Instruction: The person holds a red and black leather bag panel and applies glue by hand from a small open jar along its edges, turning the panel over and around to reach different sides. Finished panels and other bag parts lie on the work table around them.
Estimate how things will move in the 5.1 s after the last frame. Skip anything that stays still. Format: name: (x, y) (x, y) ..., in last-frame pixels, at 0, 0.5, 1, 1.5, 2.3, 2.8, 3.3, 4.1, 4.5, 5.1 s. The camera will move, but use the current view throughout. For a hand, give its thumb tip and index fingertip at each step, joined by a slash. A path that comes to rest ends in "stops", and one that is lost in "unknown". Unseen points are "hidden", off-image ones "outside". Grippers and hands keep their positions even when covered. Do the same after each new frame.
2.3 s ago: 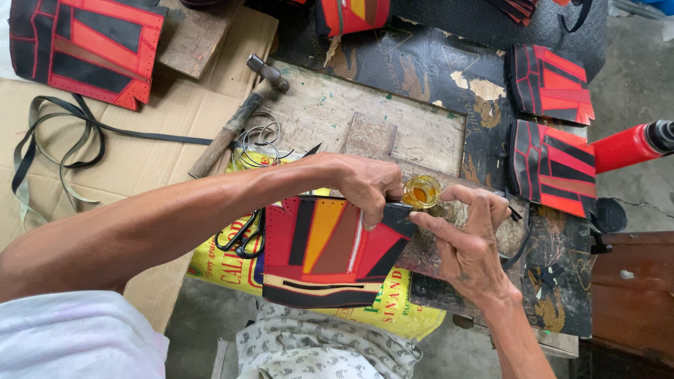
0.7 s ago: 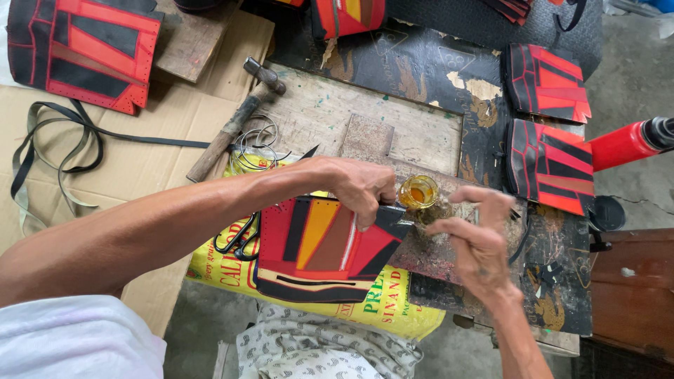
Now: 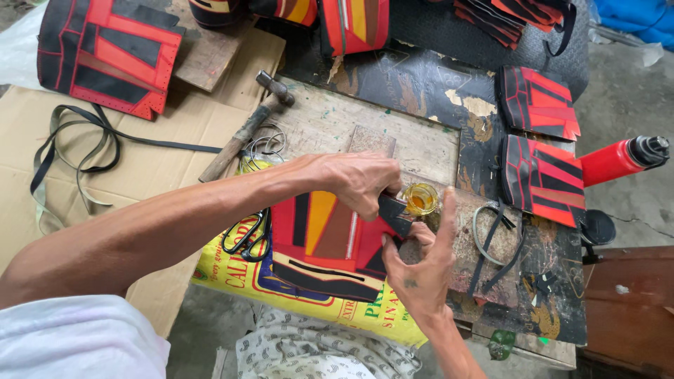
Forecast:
red and black leather bag panel with yellow stripe and zipper: (332, 242) (437, 167) (378, 188) (326, 187) (335, 204) (340, 205) (353, 208) (353, 207) (353, 209) (346, 201)
left hand: (364, 213)/(373, 202) (318, 269)/(334, 230) (381, 259)/(374, 242) (337, 247)/(331, 229) (341, 253)/(330, 230) (341, 248)/(341, 234) (348, 252)/(350, 237) (350, 252)/(355, 242) (349, 254)/(351, 240) (345, 244)/(350, 232)
right hand: (387, 237)/(454, 189) (494, 196)/(561, 155) (440, 194)/(519, 167) (462, 204)/(467, 167) (447, 223)/(428, 217) (435, 198)/(445, 184) (421, 197)/(439, 173) (431, 204)/(429, 187) (442, 201)/(439, 179) (436, 224)/(414, 216)

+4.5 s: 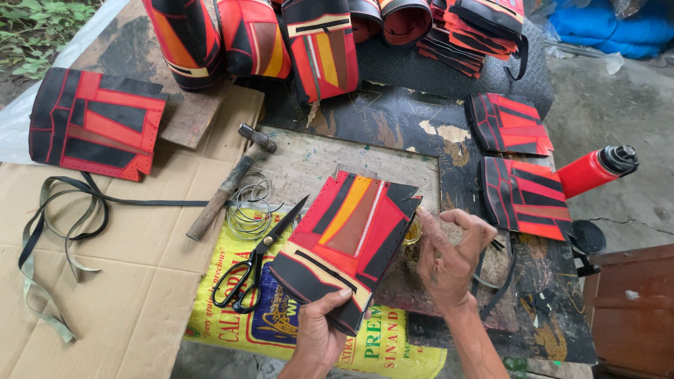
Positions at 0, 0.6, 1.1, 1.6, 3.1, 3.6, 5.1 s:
red and black leather bag panel with yellow stripe and zipper: (344, 245) (337, 237) (333, 239) (335, 234) (350, 225) (346, 221) (345, 217)
left hand: (345, 292)/(346, 277) (340, 281)/(344, 268) (337, 285)/(341, 272) (339, 279)/(341, 264) (353, 272)/(358, 257) (350, 264)/(354, 253) (352, 256)/(348, 247)
right hand: (429, 230)/(421, 210) (426, 253)/(403, 248) (434, 258)/(402, 235) (442, 245)/(418, 240) (424, 224)/(419, 198) (414, 262)/(392, 257) (401, 277)/(383, 255)

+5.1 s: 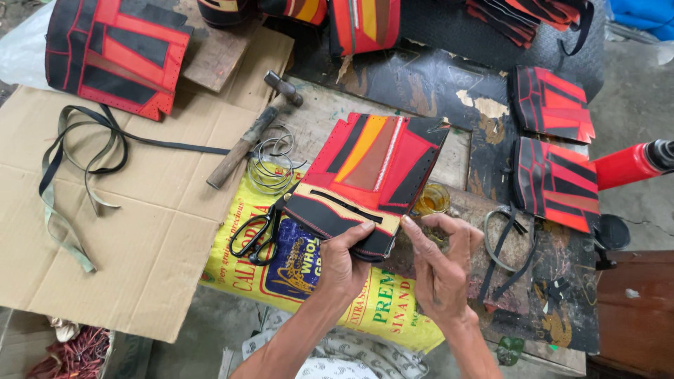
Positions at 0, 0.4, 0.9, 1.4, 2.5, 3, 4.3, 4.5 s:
red and black leather bag panel with yellow stripe and zipper: (365, 182) (362, 181) (356, 183) (357, 183) (355, 184) (360, 199) (352, 197) (349, 192)
left hand: (367, 223)/(365, 213) (367, 223)/(360, 209) (364, 224)/(355, 208) (364, 229)/(358, 206) (364, 229)/(357, 210) (358, 246)/(361, 229) (360, 256)/(353, 234) (360, 250)/(353, 228)
right hand: (418, 248)/(404, 225) (413, 260)/(395, 250) (443, 232)/(451, 230) (458, 212)/(438, 209) (418, 260)/(399, 244) (430, 242)/(418, 213) (428, 229)/(451, 173) (420, 244)/(437, 184)

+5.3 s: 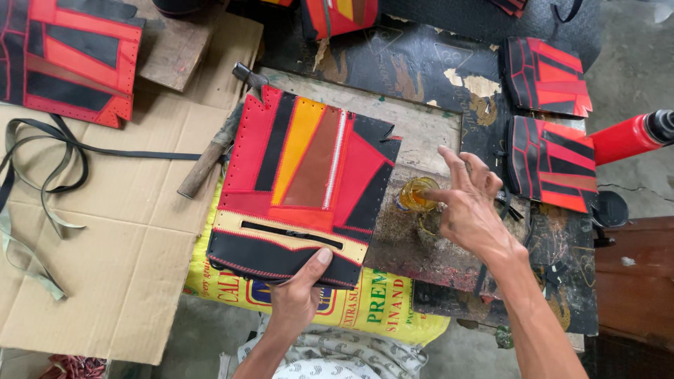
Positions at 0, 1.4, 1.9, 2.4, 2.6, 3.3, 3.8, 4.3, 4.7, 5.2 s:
red and black leather bag panel with yellow stripe and zipper: (301, 189) (325, 207) (324, 206) (326, 199) (327, 196) (326, 191) (327, 185) (333, 166) (341, 152) (345, 153)
left hand: (323, 255)/(321, 238) (335, 271)/(334, 254) (336, 273)/(336, 256) (337, 272)/(336, 257) (335, 270)/(337, 255) (338, 265)/(337, 247) (342, 260)/(338, 239) (352, 236)/(348, 220) (360, 226)/(357, 214) (363, 227)/(360, 214)
right hand: (454, 218)/(425, 198) (441, 207)/(439, 182) (444, 208)/(439, 184) (442, 220)/(433, 195) (444, 227)/(428, 204) (426, 256)/(406, 239) (420, 259)/(401, 248) (447, 206)/(425, 200) (427, 233)/(414, 212) (422, 241)/(409, 221)

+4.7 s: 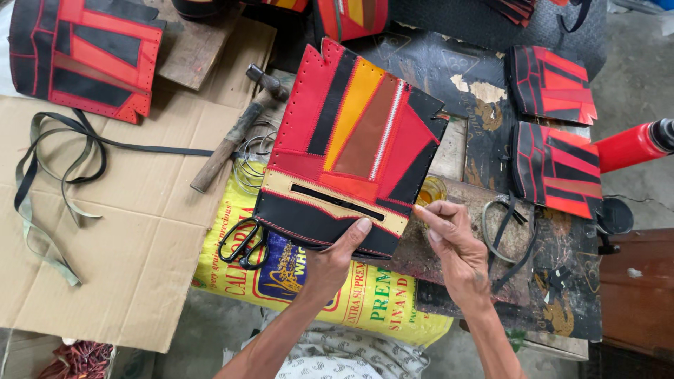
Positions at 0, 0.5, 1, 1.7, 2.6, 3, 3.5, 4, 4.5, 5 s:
red and black leather bag panel with yellow stripe and zipper: (349, 153) (353, 153) (356, 158) (357, 167) (353, 183) (347, 185) (351, 193) (370, 182) (416, 159) (414, 143)
left hand: (365, 225)/(363, 213) (369, 225)/(366, 213) (370, 221)/(366, 204) (368, 218)/(358, 192) (354, 237)/(347, 209) (351, 244)/(346, 215) (352, 249)/(348, 222) (356, 222)/(357, 197) (303, 223)/(313, 204) (355, 227)/(336, 181)
right hand: (432, 234)/(419, 213) (427, 241)/(414, 221) (424, 261)/(404, 246) (415, 271)/(401, 249) (445, 235)/(430, 206) (444, 216)/(442, 185) (448, 208)/(455, 165) (407, 247)/(403, 213) (470, 193)/(562, 121) (469, 185)/(517, 138)

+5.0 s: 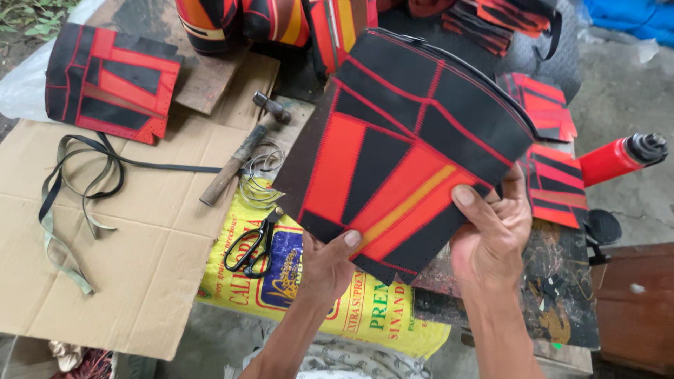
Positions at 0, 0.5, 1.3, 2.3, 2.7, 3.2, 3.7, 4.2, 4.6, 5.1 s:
red and black leather bag panel with yellow stripe and zipper: (405, 158) (336, 256) (346, 282) (342, 269) (348, 265) (354, 259) (357, 257) (360, 259) (354, 267) (323, 277)
left hand: (354, 237)/(336, 195) (302, 286)/(301, 259) (312, 319)/(321, 294) (308, 309)/(324, 295) (314, 305)/(329, 290) (322, 298)/(334, 281) (325, 295)/(337, 279) (328, 294)/(340, 281) (319, 305)/(332, 286) (296, 318)/(288, 283)
right hand: (457, 193)/(498, 151) (457, 235)/(425, 209) (452, 218)/(428, 216) (413, 258)/(411, 232) (396, 285)/(393, 257) (388, 311)/(380, 288) (385, 336)/(369, 314) (382, 327)/(358, 326) (419, 278)/(409, 242) (458, 236)/(427, 213)

